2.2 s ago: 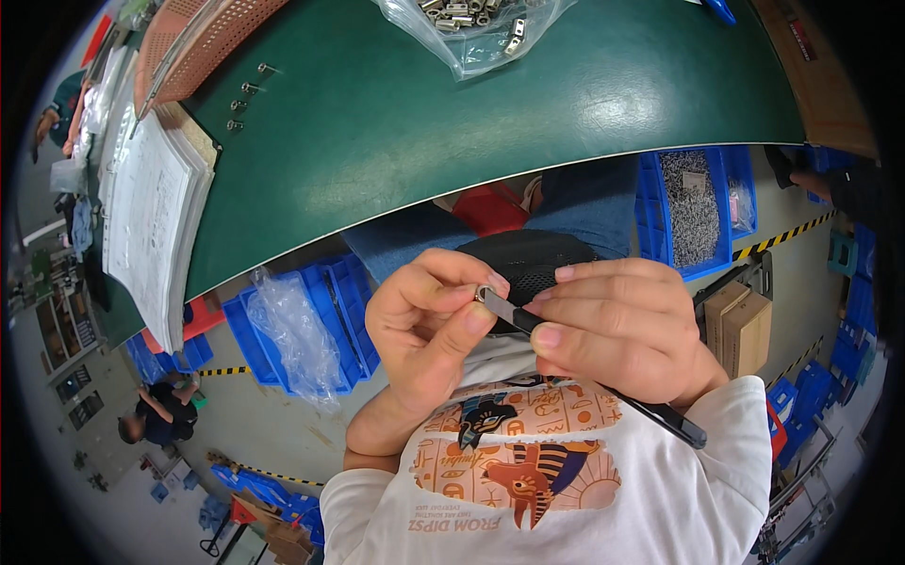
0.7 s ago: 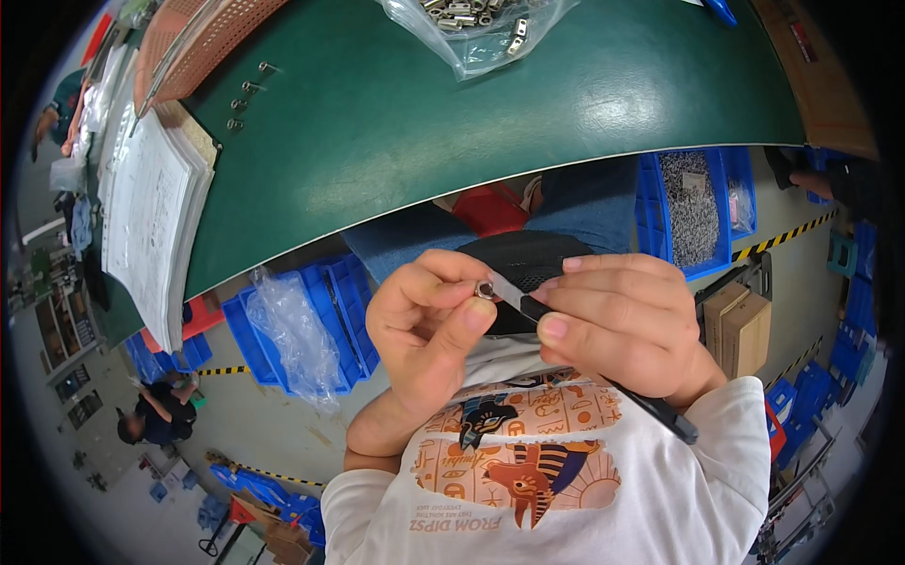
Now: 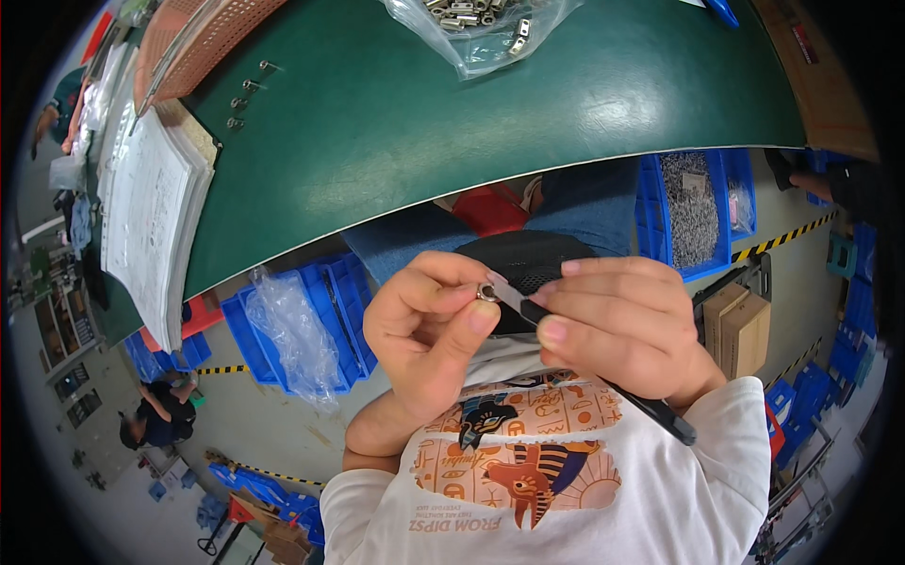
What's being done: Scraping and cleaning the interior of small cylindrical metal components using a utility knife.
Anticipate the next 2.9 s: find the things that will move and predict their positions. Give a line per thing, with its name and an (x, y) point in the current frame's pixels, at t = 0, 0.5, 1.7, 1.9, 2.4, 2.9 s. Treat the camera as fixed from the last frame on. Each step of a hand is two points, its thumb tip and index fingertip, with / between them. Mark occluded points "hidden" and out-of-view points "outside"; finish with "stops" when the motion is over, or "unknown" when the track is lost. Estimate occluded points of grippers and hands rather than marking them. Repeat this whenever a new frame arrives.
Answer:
small cylindrical metal component: (486, 292) (486, 289) (399, 213) (423, 195) (423, 199) (418, 220)
black utility knife: (594, 363) (601, 371) (602, 254) (567, 267) (559, 233) (484, 234)
left hand: (487, 315)/(459, 304) (492, 311)/(469, 299) (396, 215)/(379, 207) (418, 201)/(414, 190) (415, 205)/(416, 193) (408, 222)/(414, 205)
right hand: (538, 338)/(548, 314) (540, 353)/(550, 326) (577, 302)/(581, 230) (589, 367)/(543, 208) (543, 252)/(536, 184) (511, 256)/(496, 223)

